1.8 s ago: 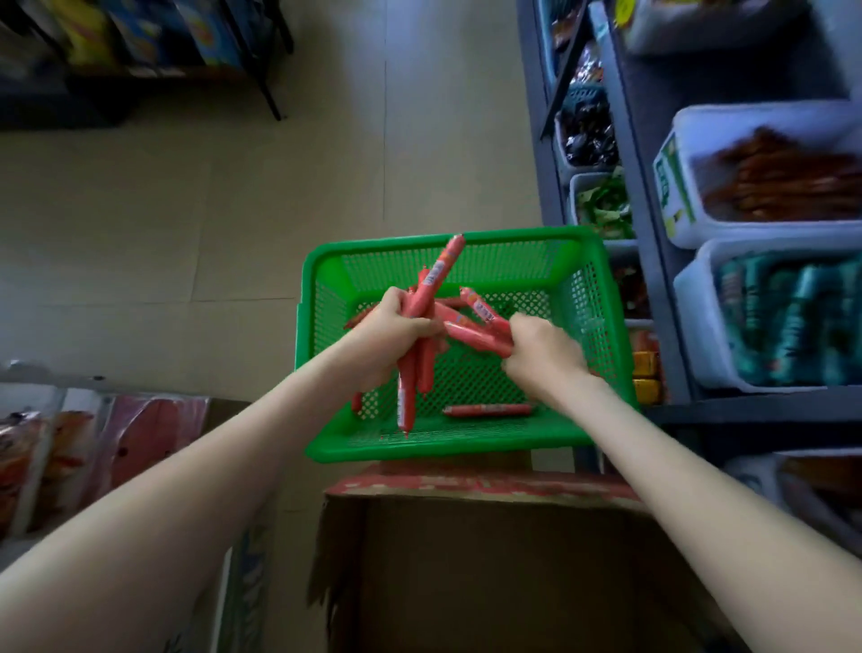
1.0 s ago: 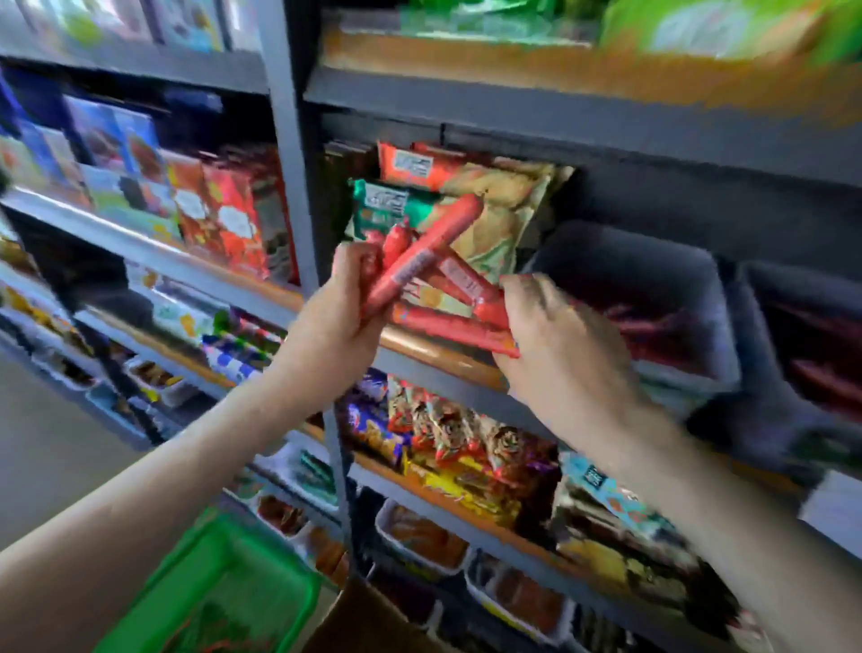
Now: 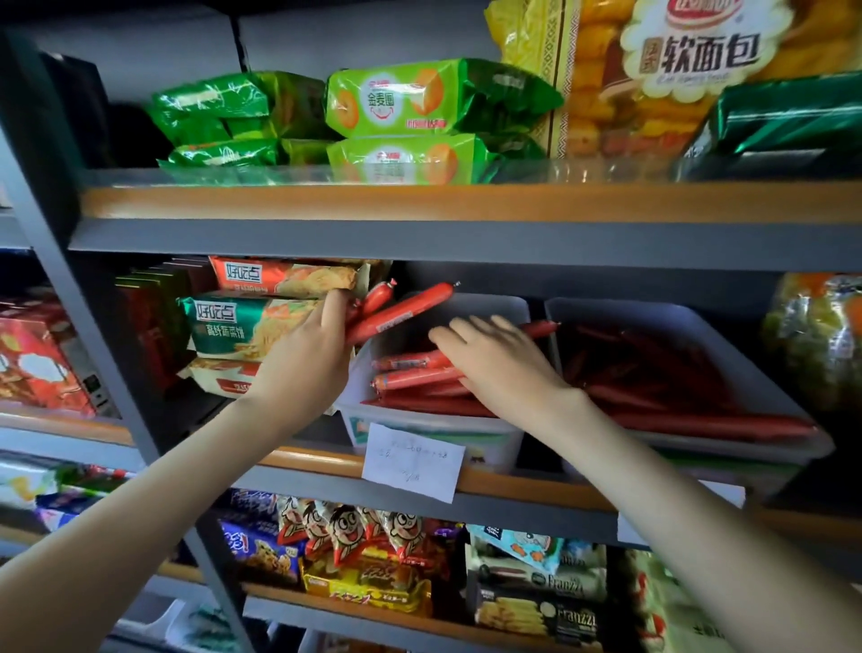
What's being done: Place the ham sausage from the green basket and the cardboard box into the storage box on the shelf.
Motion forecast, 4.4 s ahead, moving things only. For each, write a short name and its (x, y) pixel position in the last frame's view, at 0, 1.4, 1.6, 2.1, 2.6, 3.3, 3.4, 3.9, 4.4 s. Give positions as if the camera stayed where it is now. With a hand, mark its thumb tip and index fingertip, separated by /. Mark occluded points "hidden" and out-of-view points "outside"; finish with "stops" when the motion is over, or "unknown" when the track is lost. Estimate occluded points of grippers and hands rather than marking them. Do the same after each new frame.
bunch of red ham sausages: (381, 318) (455, 369) (449, 367) (443, 361) (434, 380) stops
bunch of red ham sausages: (444, 364) (464, 399) (464, 399) (464, 399) hidden hidden hidden hidden hidden
left hand: (345, 329)/(341, 314) (466, 381)/(462, 313) (463, 384)/(457, 335) (444, 372)/(431, 330) (218, 502)/(201, 445) outside outside outside outside
right hand: (476, 378)/(447, 343) (493, 386)/(485, 343) (473, 380)/(471, 335) (459, 371)/(471, 335) (212, 497)/(208, 414) outside outside outside outside

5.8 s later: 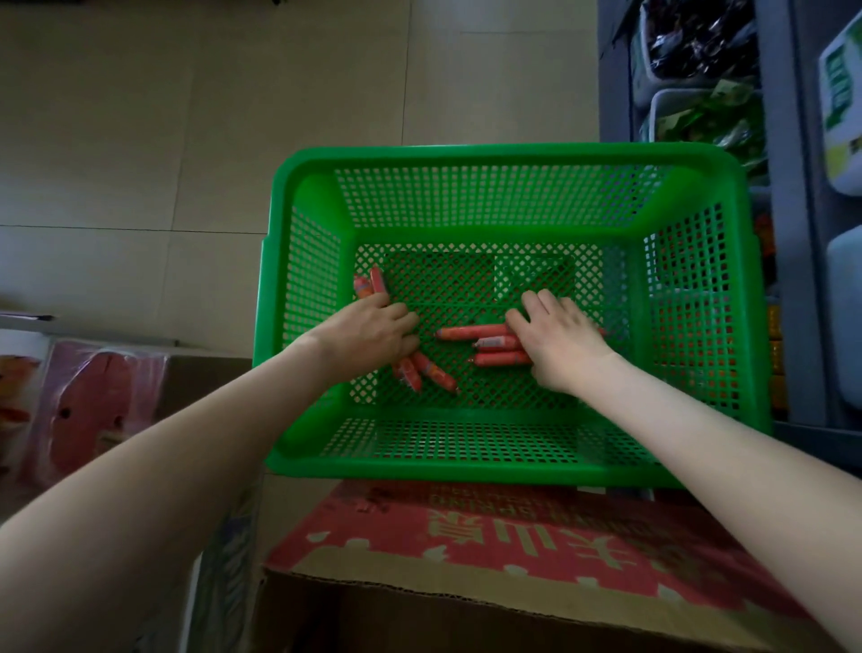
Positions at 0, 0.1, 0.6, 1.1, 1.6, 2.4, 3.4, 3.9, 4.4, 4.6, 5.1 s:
bunch of red ham sausages: (401, 339) (405, 340) (472, 329) hidden hidden hidden hidden hidden hidden hidden hidden
bunch of red ham sausages: (509, 345) (516, 351) (601, 339) hidden hidden hidden hidden hidden hidden hidden hidden
left hand: (393, 347)/(379, 355) (401, 345)/(389, 351) (463, 328)/(473, 322) unknown
right hand: (538, 356)/(514, 312) (544, 365)/(524, 326) (637, 347)/(625, 348) unknown

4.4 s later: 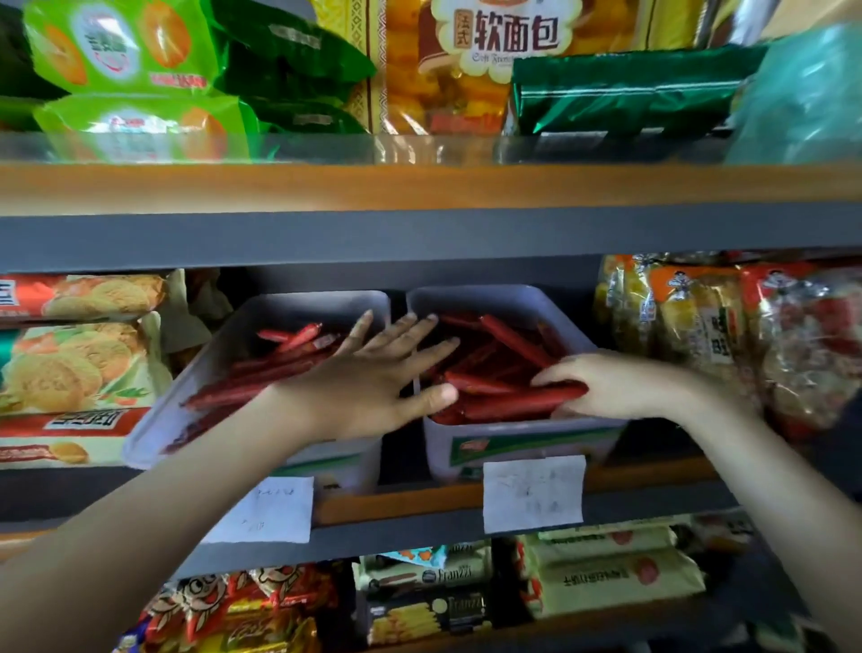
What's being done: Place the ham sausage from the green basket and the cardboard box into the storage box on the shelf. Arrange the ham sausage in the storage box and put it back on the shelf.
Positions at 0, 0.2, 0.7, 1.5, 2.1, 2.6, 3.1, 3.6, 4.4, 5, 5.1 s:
white plastic storage box of sausages: (512, 380) (512, 380) (512, 380) (512, 380) (515, 375) (533, 378) (530, 390) (552, 412) (546, 415) (828, 636) outside
left hand: (454, 390)/(460, 335) (470, 388)/(460, 392) (499, 395)/(486, 398) (539, 414)/(524, 365) (530, 428)/(528, 422) (574, 392)/(561, 371) (549, 410)/(537, 402) (598, 465)/(577, 397) (483, 412)/(467, 357) outside/(722, 539) outside
right hand: (526, 403)/(509, 376) (530, 376)/(524, 361) (547, 372)/(552, 345) (561, 359)/(537, 361) (569, 421)/(554, 410) (596, 385)/(585, 386) (591, 403)/(569, 388) (628, 460)/(567, 405) (583, 374)/(564, 352) unknown

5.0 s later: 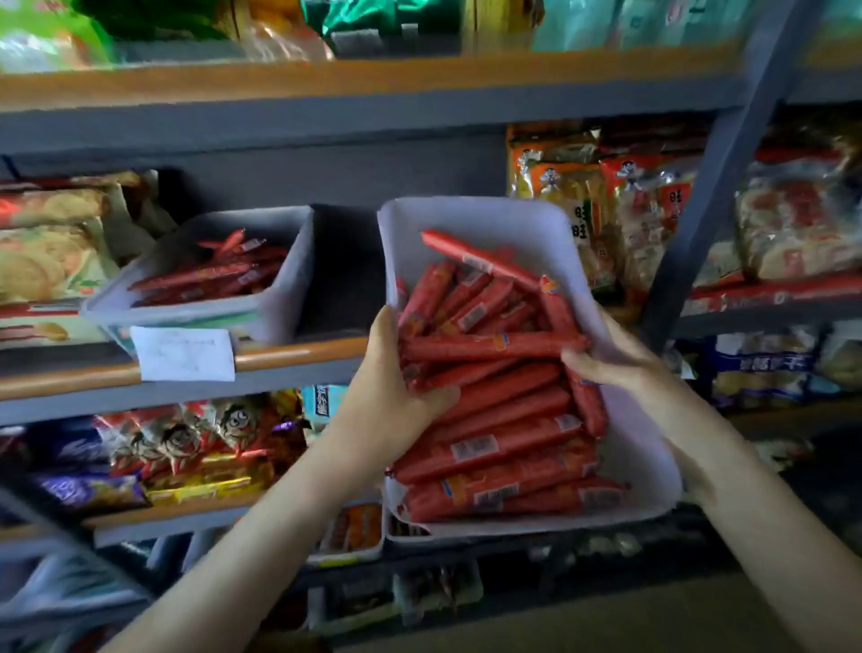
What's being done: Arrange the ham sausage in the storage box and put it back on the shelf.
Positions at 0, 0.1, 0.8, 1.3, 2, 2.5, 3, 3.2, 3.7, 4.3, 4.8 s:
white plastic storage box of sausages: (512, 370) (589, 410) (720, 618) outside outside stops
single red ham sausage: (572, 357) (572, 357) (572, 357) (572, 357) (572, 357) (572, 357) (572, 357) (572, 357) outside outside outside
left hand: (462, 383)/(434, 308) (521, 423)/(498, 347) (658, 637)/(638, 568) outside/(621, 641) outside outside outside outside outside outside outside

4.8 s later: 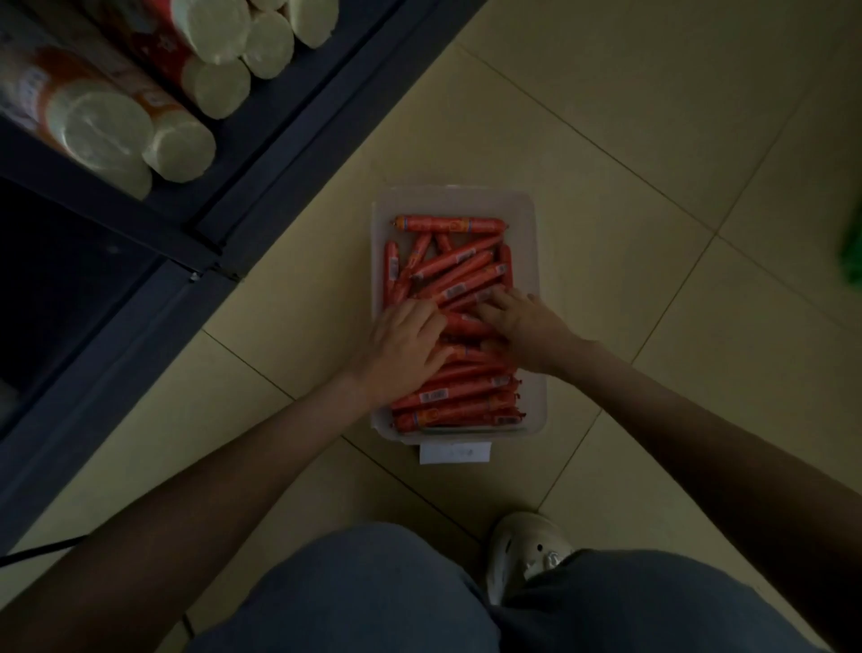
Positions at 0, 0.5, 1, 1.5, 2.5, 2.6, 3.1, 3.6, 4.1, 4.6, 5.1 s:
red ham sausage pair: (450, 224) (450, 224) (450, 224) (450, 224) (435, 241) (444, 216) (457, 241) hidden hidden hidden hidden
left hand: (449, 350)/(435, 324) (440, 308)/(424, 257) (449, 308)/(424, 230) (445, 319)/(426, 266) (420, 282)/(370, 229) (416, 278)/(370, 229) (403, 273)/(364, 226) (401, 277)/(362, 227) (406, 278)/(365, 229) (413, 279)/(380, 229) (472, 316)/(487, 275)
right hand: (479, 343)/(466, 300) (461, 302)/(461, 267) (453, 296)/(450, 232) (442, 290)/(455, 267) (431, 274)/(448, 243) (435, 262)/(448, 210) (421, 270)/(391, 248) (404, 269)/(374, 260) (414, 277)/(416, 272) (468, 255)/(457, 235) (497, 289)/(490, 242)

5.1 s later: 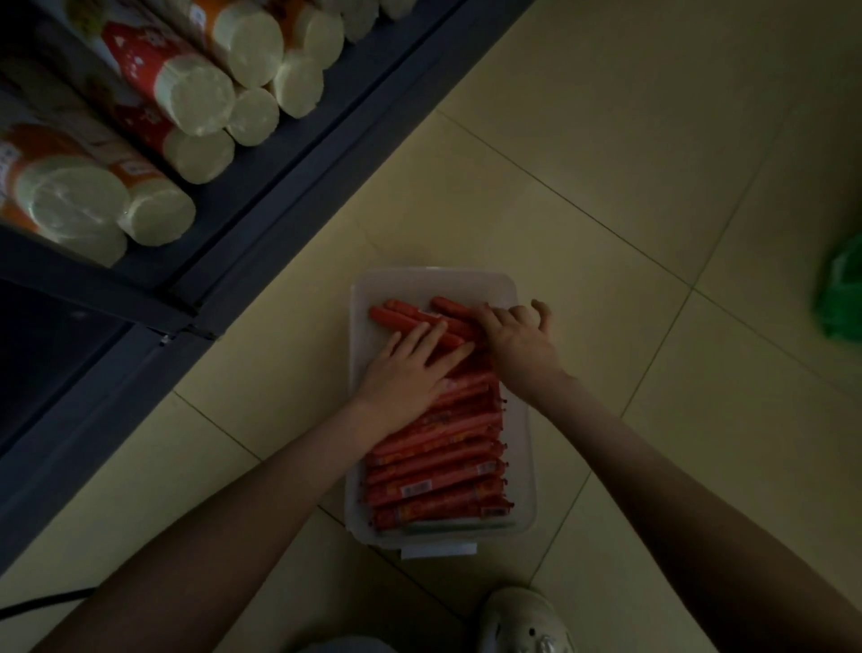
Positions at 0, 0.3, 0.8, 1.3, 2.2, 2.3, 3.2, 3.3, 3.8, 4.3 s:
small bundle of red ham sausages: hidden hidden (417, 366) (409, 360) (262, 308) (241, 303) (317, 306) (349, 287) (422, 348) (429, 360)
left hand: (455, 377)/(470, 334) (419, 349)/(432, 310) (402, 338)/(423, 312) (416, 363)/(418, 344) (286, 292)/(283, 287) (266, 287)/(266, 282) (335, 306)/(335, 306) (357, 304)/(352, 297) (450, 395)/(443, 323) (420, 366)/(402, 342)
right hand: (481, 348)/(472, 300) (455, 342)/(477, 317) (489, 336)/(472, 280) (477, 367)/(452, 345) (381, 370)/(393, 346) (377, 372)/(393, 348) (477, 333)/(462, 306) (482, 344)/(470, 325) (507, 415)/(511, 404) (506, 404)/(487, 366)

